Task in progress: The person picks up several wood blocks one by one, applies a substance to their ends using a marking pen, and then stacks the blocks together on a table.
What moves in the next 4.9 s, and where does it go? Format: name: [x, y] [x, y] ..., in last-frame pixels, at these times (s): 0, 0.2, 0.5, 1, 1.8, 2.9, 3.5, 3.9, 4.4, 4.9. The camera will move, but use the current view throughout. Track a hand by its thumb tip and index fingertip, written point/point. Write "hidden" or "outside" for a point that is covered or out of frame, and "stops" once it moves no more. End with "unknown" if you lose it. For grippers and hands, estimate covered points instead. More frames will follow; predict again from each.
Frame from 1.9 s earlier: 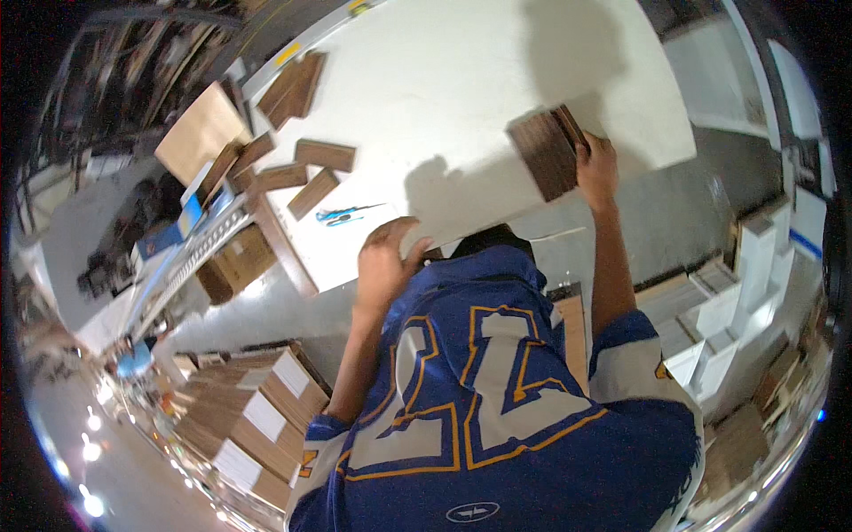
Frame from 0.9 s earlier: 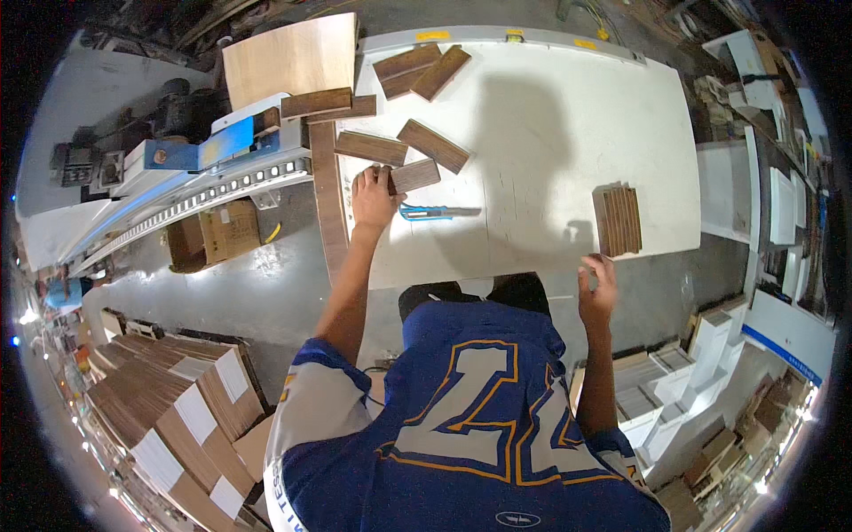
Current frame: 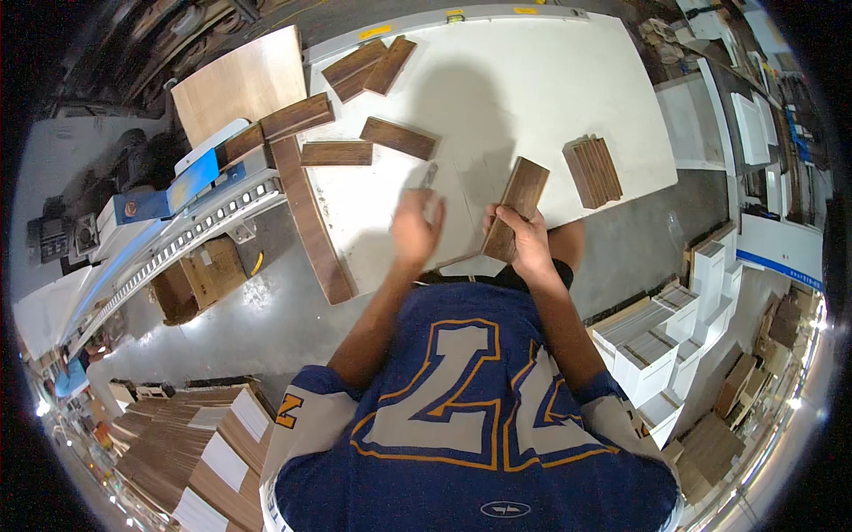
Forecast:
blue utility knife: [425, 185] [418, 193] [414, 208] [474, 254] [469, 231] [407, 206] [403, 177] [443, 233] [446, 250] [380, 205]
dark wood block: [516, 207] [508, 204] [512, 199] [534, 185] [496, 200] [495, 220] [487, 232] [503, 208] [513, 196] [499, 228]
left hand: [447, 210]/[429, 187] [421, 207]/[405, 187] [416, 223]/[411, 213] [473, 268]/[472, 228] [466, 250]/[469, 213] [419, 198]/[421, 189] [432, 153]/[427, 147] [469, 243]/[499, 223] [485, 247]/[485, 242] [411, 168]/[404, 170]
right hand: [499, 205]/[498, 200] [490, 199]/[491, 193] [513, 180]/[502, 179] [536, 168]/[524, 166] [504, 182]/[500, 182] [504, 197]/[490, 197] [496, 210]/[484, 205] [513, 184]/[502, 183] [528, 172]/[515, 173] [507, 225]/[503, 219]

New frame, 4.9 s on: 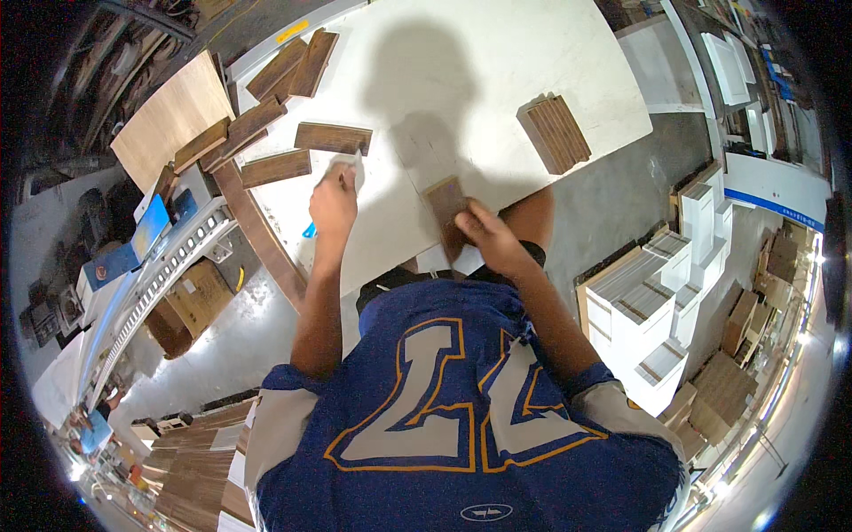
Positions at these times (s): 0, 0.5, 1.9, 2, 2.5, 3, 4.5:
blue utility knife: [326, 213] [360, 203] [351, 207] stops
dark wood block: [451, 215] [594, 116] [580, 126] stops
small bundle of dark wood blocks: hidden hidden [258, 137] [259, 136] [300, 127] [320, 152] [409, 150]
dark wood block: [333, 138] [333, 138] [333, 138] [333, 138] [333, 138] [357, 144] hidden
left hand: [350, 167]/[345, 170] [359, 195]/[344, 181] [285, 136]/[260, 117] [283, 135]/[260, 115] [308, 142]/[293, 114] [328, 162]/[340, 128] [386, 168]/[362, 130]
right hand: [458, 211]/[456, 202] [587, 122]/[599, 112] [454, 187]/[479, 154] [443, 190]/[470, 152] [439, 194]/[469, 155] unknown

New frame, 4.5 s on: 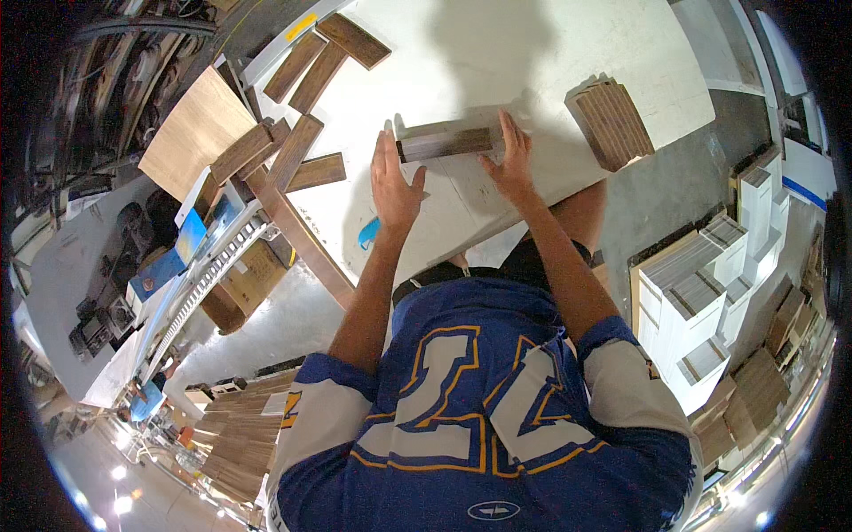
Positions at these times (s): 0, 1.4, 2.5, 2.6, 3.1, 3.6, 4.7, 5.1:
blue utility knife: [373, 230] [383, 204] [380, 204] [380, 203] [377, 199] [379, 200] [381, 177] [368, 197]
small bundle of dark wood blocks: [445, 144] [446, 159] [438, 159] [438, 159] [441, 157] [436, 158] [445, 155] [467, 184]
left hand: [421, 164]/[389, 127] [395, 210]/[375, 190] [412, 200]/[405, 169] [412, 198]/[405, 167] [407, 192]/[398, 161] [411, 193]/[402, 162] [398, 179]/[373, 152] [448, 208]/[431, 168]
right hand: [475, 147]/[498, 108] [438, 169]/[428, 137] [432, 169]/[424, 142] [432, 169]/[424, 141] [430, 168]/[424, 124] [429, 171]/[419, 113] [436, 168]/[421, 133] [497, 194]/[507, 155]

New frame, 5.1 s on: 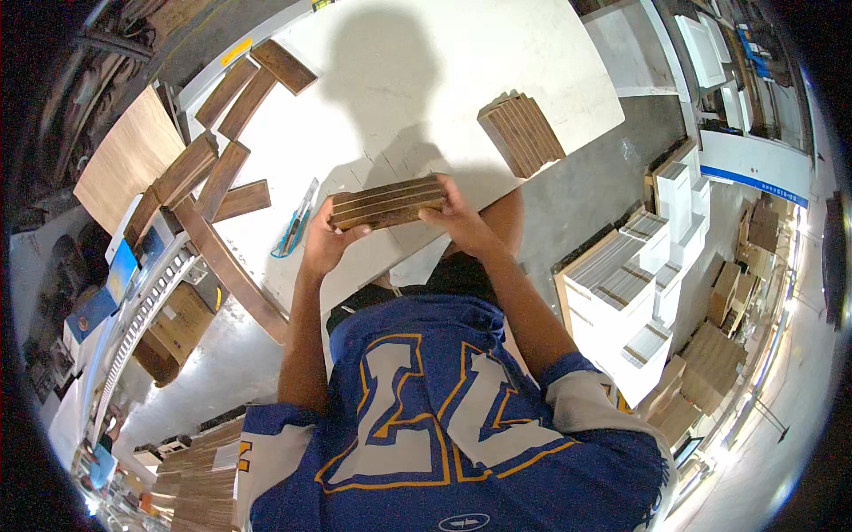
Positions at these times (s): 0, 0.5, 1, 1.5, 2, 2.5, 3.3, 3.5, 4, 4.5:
small bundle of dark wood blocks: [387, 203] [418, 178] [479, 140] [480, 146] [481, 146] [487, 145] [514, 131] [523, 134] [494, 139] [500, 135]
left hand: [371, 229]/[353, 192] [406, 183]/[396, 154] [377, 219]/[363, 200] [410, 205]/[393, 179] [476, 153]/[427, 136] [452, 144]/[419, 154] [504, 114]/[480, 99] [500, 106]/[476, 95] [464, 139]/[424, 132] [473, 137]/[432, 124]
right hand: [417, 210]/[424, 174] [441, 193]/[446, 165] [479, 157]/[498, 139] [507, 149]/[538, 134] [522, 134]/[531, 118] [505, 152]/[524, 124] [541, 144]/[526, 151] [518, 151]/[537, 139] [493, 187]/[513, 122] [501, 178]/[518, 122]

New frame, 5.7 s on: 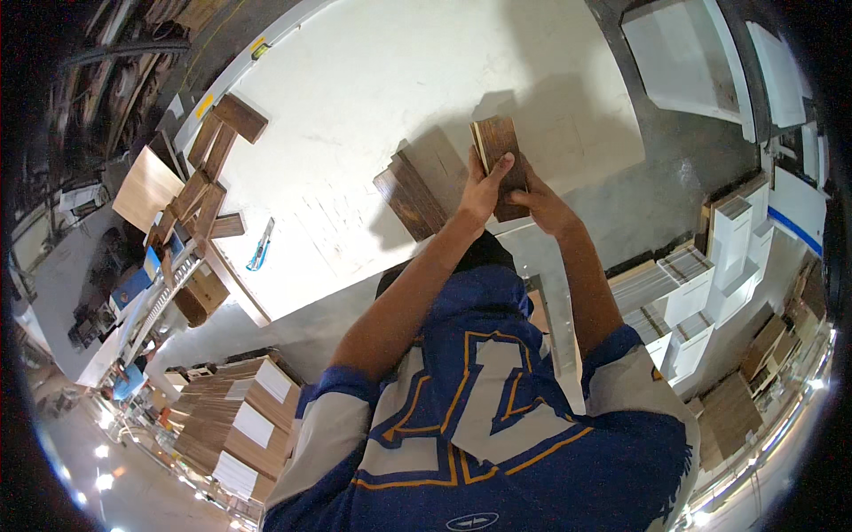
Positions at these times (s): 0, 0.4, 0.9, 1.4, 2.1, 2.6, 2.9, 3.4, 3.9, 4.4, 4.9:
large stack of dark wood blocks: [502, 166] [501, 168] [505, 164] [503, 173] [507, 170] [507, 170] [507, 170] [507, 170] [496, 179] [510, 181] [476, 175]
small bundle of dark wood blocks: [411, 197] [411, 197] [411, 197] [411, 197] [403, 187] [405, 182] [398, 194] [399, 195] [490, 177] [528, 181] [490, 178]
left hand: [511, 149]/[483, 137] [476, 121]/[495, 131] [495, 152]/[488, 148] [511, 106]/[494, 103] [400, 191]/[392, 188] [396, 180]/[384, 164] [399, 192]/[377, 157] [376, 186]/[359, 159] [494, 180]/[482, 152] [514, 154]/[498, 145] [493, 88]/[469, 86]
right hand: [506, 192]/[507, 149] [506, 119]/[482, 121] [537, 167]/[520, 156] [557, 201]/[510, 187] [407, 214]/[435, 173] [426, 204]/[440, 172] [433, 211]/[438, 175] [420, 209]/[432, 180] [496, 204]/[520, 175] [519, 157]/[514, 134] [533, 226]/[521, 208]

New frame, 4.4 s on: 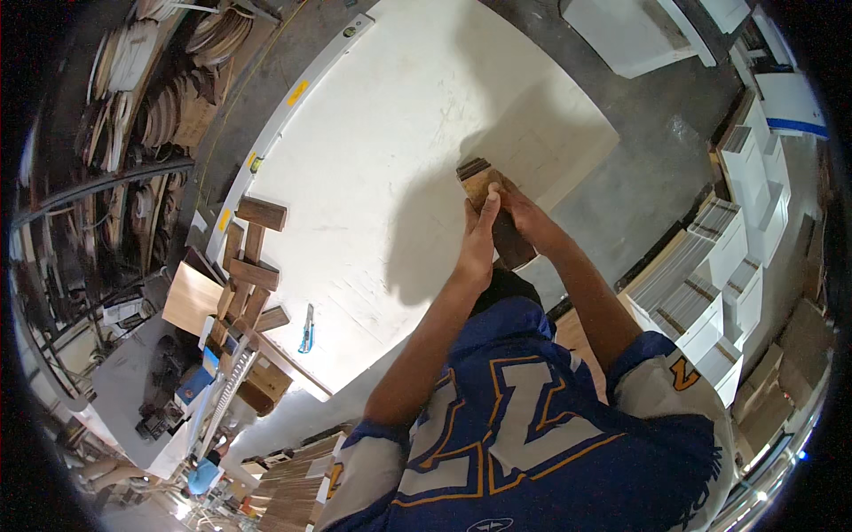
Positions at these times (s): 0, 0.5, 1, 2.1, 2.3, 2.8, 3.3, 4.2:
large stack of dark wood blocks: [498, 214] [476, 217] [486, 213] [493, 179] stops
small bundle of dark wood blocks: [494, 213] [485, 216] [506, 209] [497, 179] stops
dark wood block: hidden hidden hidden hidden hidden hidden [266, 275] [330, 259]
dark wood block: hidden hidden hidden hidden hidden hidden [274, 261] [361, 273]
small bunch of brown wood blocks: hidden hidden hidden hidden hidden [221, 367] [230, 356] [227, 349]
left hand: [488, 190]/[481, 184] [454, 137]/[440, 140] [475, 135]/[469, 157] [414, 134]/[429, 136] [412, 215]/[425, 209] [310, 336]/[305, 334] [232, 341]/[223, 347] [256, 337]/[231, 324]
right hand: [499, 190]/[491, 169] [543, 245]/[530, 231] [552, 227]/[503, 218] [554, 190]/[521, 185] [556, 204]/[532, 207] [472, 248]/[470, 250] [322, 290]/[301, 267] [346, 259]/[340, 235]

